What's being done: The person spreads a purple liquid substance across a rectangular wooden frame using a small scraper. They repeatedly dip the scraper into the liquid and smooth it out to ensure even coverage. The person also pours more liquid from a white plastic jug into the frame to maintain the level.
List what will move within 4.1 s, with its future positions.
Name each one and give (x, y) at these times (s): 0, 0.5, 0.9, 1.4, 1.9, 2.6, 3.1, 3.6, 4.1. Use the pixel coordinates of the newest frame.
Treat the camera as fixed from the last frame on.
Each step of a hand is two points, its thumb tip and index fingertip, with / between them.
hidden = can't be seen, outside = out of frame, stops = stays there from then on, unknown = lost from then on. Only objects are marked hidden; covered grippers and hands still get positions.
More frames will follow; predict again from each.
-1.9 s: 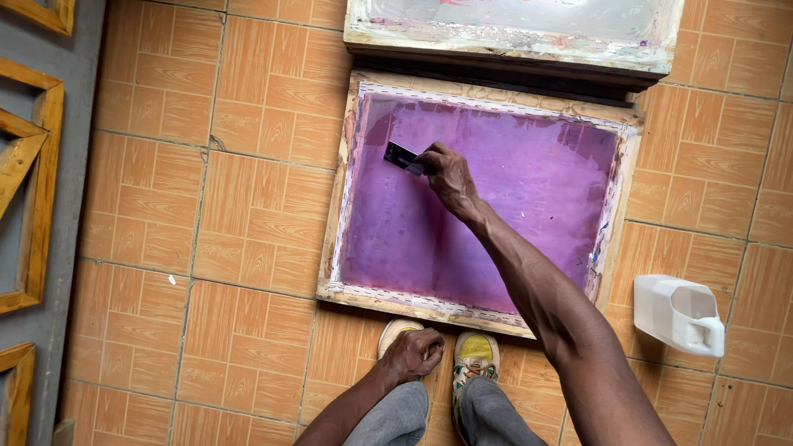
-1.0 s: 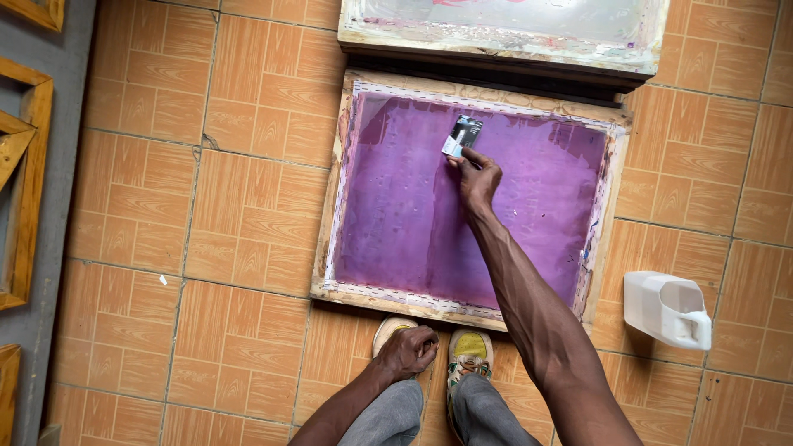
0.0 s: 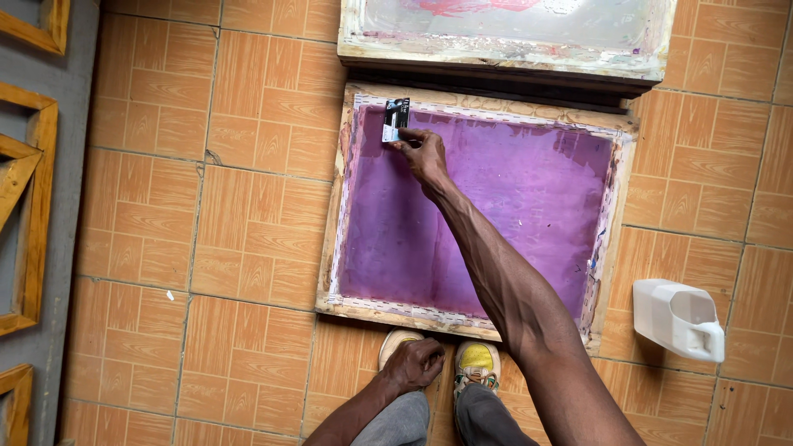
small black and white scraper card: (395, 121) (371, 147) (384, 174) (389, 132) (377, 152) (372, 209) (359, 272) (392, 118) (378, 134)
right hand: (392, 142)/(398, 129) (379, 168)/(379, 156) (399, 191)/(393, 187) (412, 161)/(400, 148) (405, 170)/(400, 174) (405, 235)/(386, 220) (383, 282)/(390, 293) (417, 151)/(405, 130) (403, 154)/(398, 157)

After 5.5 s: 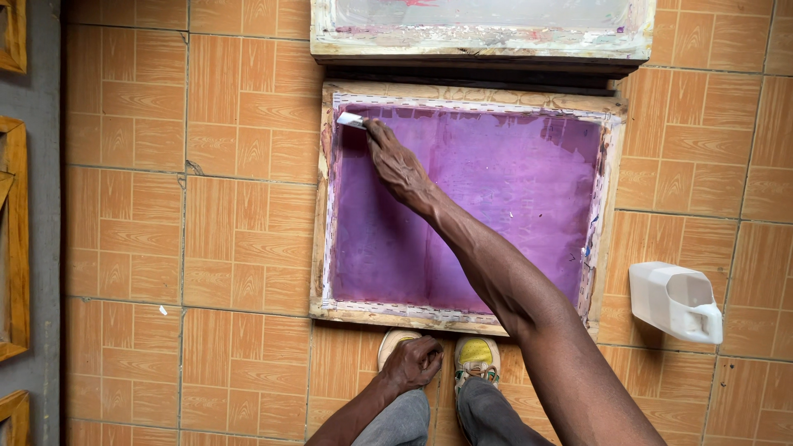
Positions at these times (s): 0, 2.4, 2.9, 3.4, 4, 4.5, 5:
small black and white scraper card: (356, 121) (348, 257) (366, 215) (357, 261) (359, 214) (350, 303) (411, 184)
right hand: (387, 150)/(364, 129) (367, 280)/(357, 272) (387, 242)/(372, 216) (376, 284)/(358, 270) (386, 243)/(366, 219) (370, 323)/(361, 311) (421, 213)/(417, 193)

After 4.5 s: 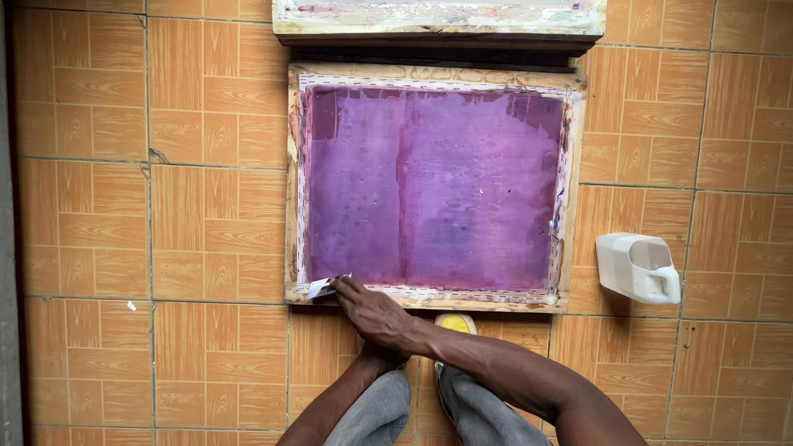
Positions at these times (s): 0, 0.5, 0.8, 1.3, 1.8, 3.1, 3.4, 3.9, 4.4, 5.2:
small black and white scraper card: (328, 286) (386, 164) (370, 221) (370, 211) (391, 217) (443, 109) (470, 115) (404, 118) (529, 110) (437, 123)
left hand: (419, 334)/(409, 345) (419, 334)/(418, 334) stops
right hand: (350, 305)/(340, 294) (396, 193)/(391, 173) (401, 249)/(373, 226) (386, 238)/(373, 215) (418, 246)/(396, 221) (428, 134)/(435, 117) (452, 139)/(460, 119) (400, 143)/(405, 125) (512, 126)/(521, 115) (446, 135)/(444, 119)

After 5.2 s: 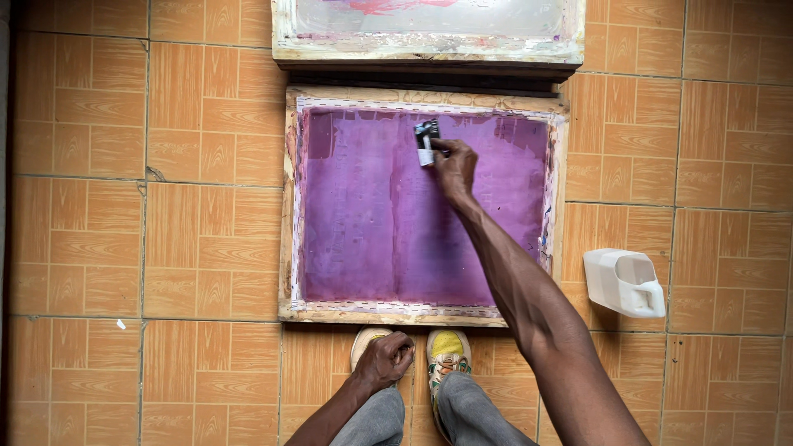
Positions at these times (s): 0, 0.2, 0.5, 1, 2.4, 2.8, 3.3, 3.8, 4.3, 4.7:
small black and white scraper card: (428, 142) (469, 141) (503, 136) (388, 149) (393, 145) (508, 137) (378, 149) (453, 142) (414, 143) (399, 164)
right hand: (436, 154)/(434, 138) (475, 150)/(475, 136) (504, 146)/(507, 133) (399, 163)/(392, 146) (402, 160)/(395, 145) (510, 153)/(513, 135) (393, 163)/(383, 147) (460, 157)/(457, 139) (423, 163)/(412, 144) (411, 182)/(398, 165)

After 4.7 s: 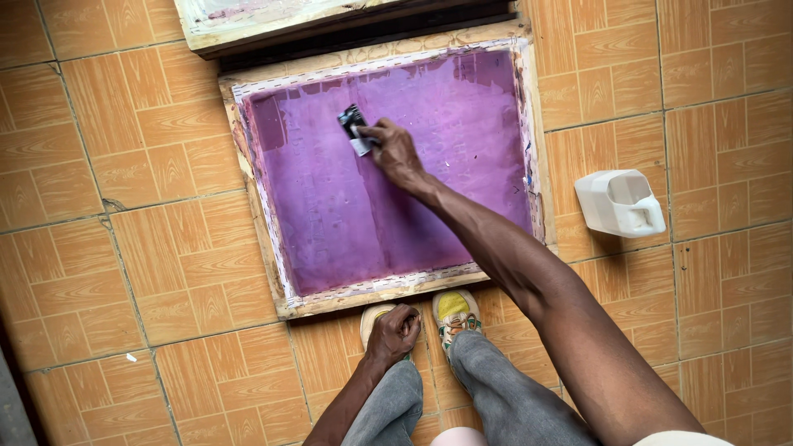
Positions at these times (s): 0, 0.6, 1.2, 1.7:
small black and white scraper card: (357, 130) (469, 85) (398, 110) (448, 106)
left hand: (419, 317)/(417, 319) (494, 326)/(494, 334) (564, 436)/outside unknown
right hand: (374, 147)/(356, 132) (477, 100)/(471, 78) (410, 123)/(403, 106) (462, 122)/(450, 102)

